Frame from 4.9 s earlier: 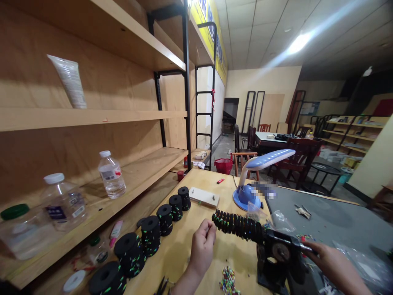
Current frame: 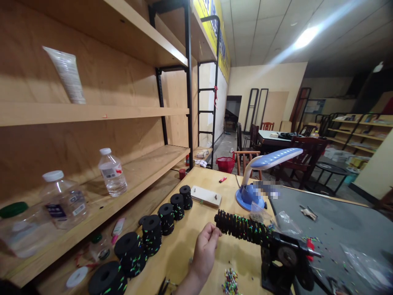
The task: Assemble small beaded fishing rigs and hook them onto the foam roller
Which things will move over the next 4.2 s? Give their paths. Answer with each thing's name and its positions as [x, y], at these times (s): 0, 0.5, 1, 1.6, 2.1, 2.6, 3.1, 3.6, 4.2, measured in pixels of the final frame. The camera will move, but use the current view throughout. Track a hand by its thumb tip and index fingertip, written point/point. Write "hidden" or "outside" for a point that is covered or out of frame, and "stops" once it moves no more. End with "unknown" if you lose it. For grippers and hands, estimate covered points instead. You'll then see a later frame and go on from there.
black foam roller with beaded rigs: hidden hidden [242, 228] [242, 228] [242, 228] [235, 224] [227, 223] [226, 223] [232, 223]

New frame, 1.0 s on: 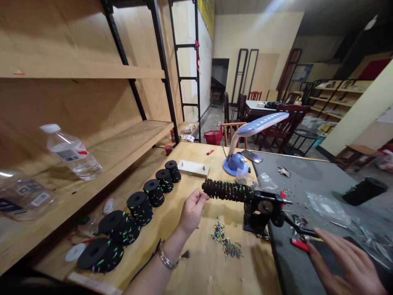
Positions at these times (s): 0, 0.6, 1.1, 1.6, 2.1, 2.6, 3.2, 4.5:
black foam roller with beaded rigs: [228, 191] [228, 191] [228, 191] [220, 188] [211, 189] [210, 188] [214, 188] [209, 188]
small beaded fishing rig: hidden hidden hidden [206, 182] [208, 186] [206, 187] [207, 184] [205, 198]
right hand: [309, 243]/[312, 229] [222, 217]/[221, 217] [221, 216]/[219, 219] [214, 183]/[211, 182] [213, 184]/[211, 187] [211, 184]/[210, 185] [212, 171]/[213, 176] [206, 198]/[208, 203]

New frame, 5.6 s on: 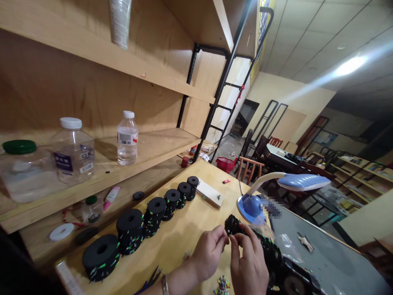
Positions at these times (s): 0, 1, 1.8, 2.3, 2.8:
right hand: [233, 239]/[234, 237] [231, 236]/[232, 236] [230, 233]/[232, 233] [241, 232]/[238, 228] [236, 234]/[238, 223]

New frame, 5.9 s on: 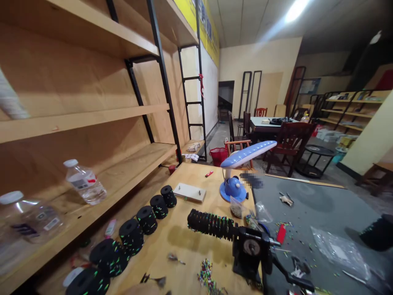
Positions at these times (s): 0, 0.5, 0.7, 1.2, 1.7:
black foam roller with beaded rigs: [211, 225] [211, 225] [211, 225] [211, 225] [202, 221]

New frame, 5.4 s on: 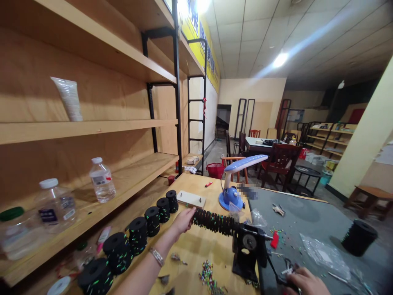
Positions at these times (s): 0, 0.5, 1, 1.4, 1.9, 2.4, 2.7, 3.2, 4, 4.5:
black foam roller with beaded rigs: [214, 222] [214, 222] [215, 221] [214, 220] [208, 220] [211, 222] [206, 218] [210, 218] [213, 221] [215, 222]
black winder crank handle: hidden hidden [273, 268] [273, 268] hidden hidden hidden hidden hidden [276, 282]

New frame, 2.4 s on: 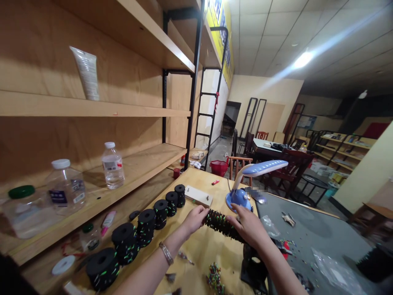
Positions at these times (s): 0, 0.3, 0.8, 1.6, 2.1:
right hand: [226, 216]/[229, 207] [219, 226]/[217, 212] [223, 229]/[223, 213] [237, 235]/[239, 218] [287, 289]/[294, 278]

